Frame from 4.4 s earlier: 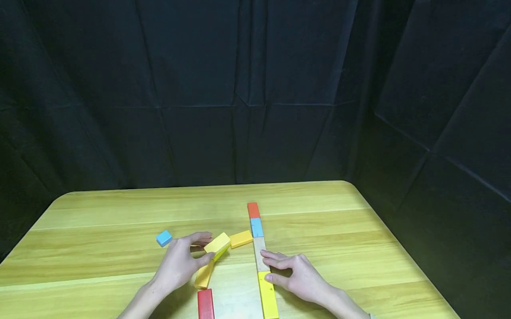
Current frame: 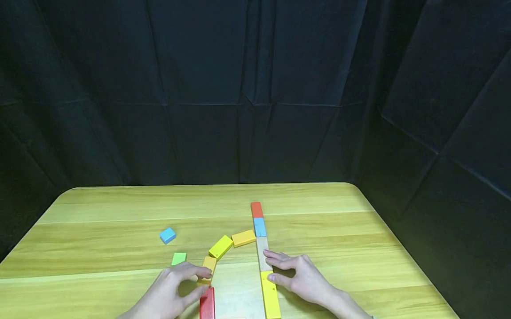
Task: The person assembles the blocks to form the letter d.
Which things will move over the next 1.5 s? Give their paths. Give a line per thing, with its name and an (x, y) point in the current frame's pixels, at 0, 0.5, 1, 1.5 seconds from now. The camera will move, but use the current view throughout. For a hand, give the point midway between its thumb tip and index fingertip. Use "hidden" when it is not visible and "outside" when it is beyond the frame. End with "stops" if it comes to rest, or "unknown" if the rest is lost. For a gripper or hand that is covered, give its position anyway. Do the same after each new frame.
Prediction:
left hand: (222, 276) (197, 235) (182, 230) (180, 230)

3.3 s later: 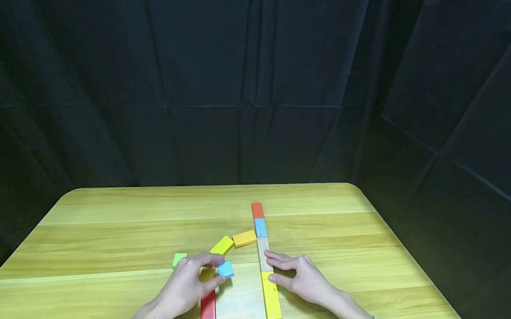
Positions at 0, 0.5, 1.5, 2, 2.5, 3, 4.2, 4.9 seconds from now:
small blue block: (225, 270) (241, 294) hidden hidden hidden hidden hidden hidden
left hand: (236, 267) (253, 288) (268, 313) (267, 313) (266, 313) (258, 303) (196, 255) (194, 254)

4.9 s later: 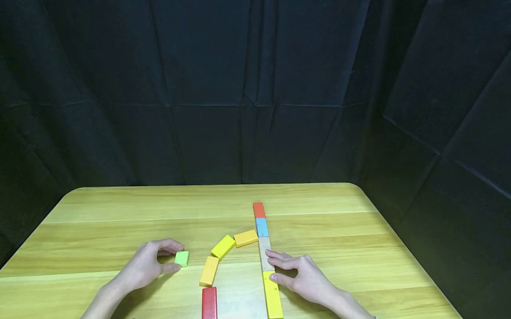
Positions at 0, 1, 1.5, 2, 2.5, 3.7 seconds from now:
small green block: (182, 259) (205, 264) (225, 277) (255, 304) hidden hidden
left hand: (196, 253) (218, 260) (238, 274) (266, 298) (285, 310) (284, 316)

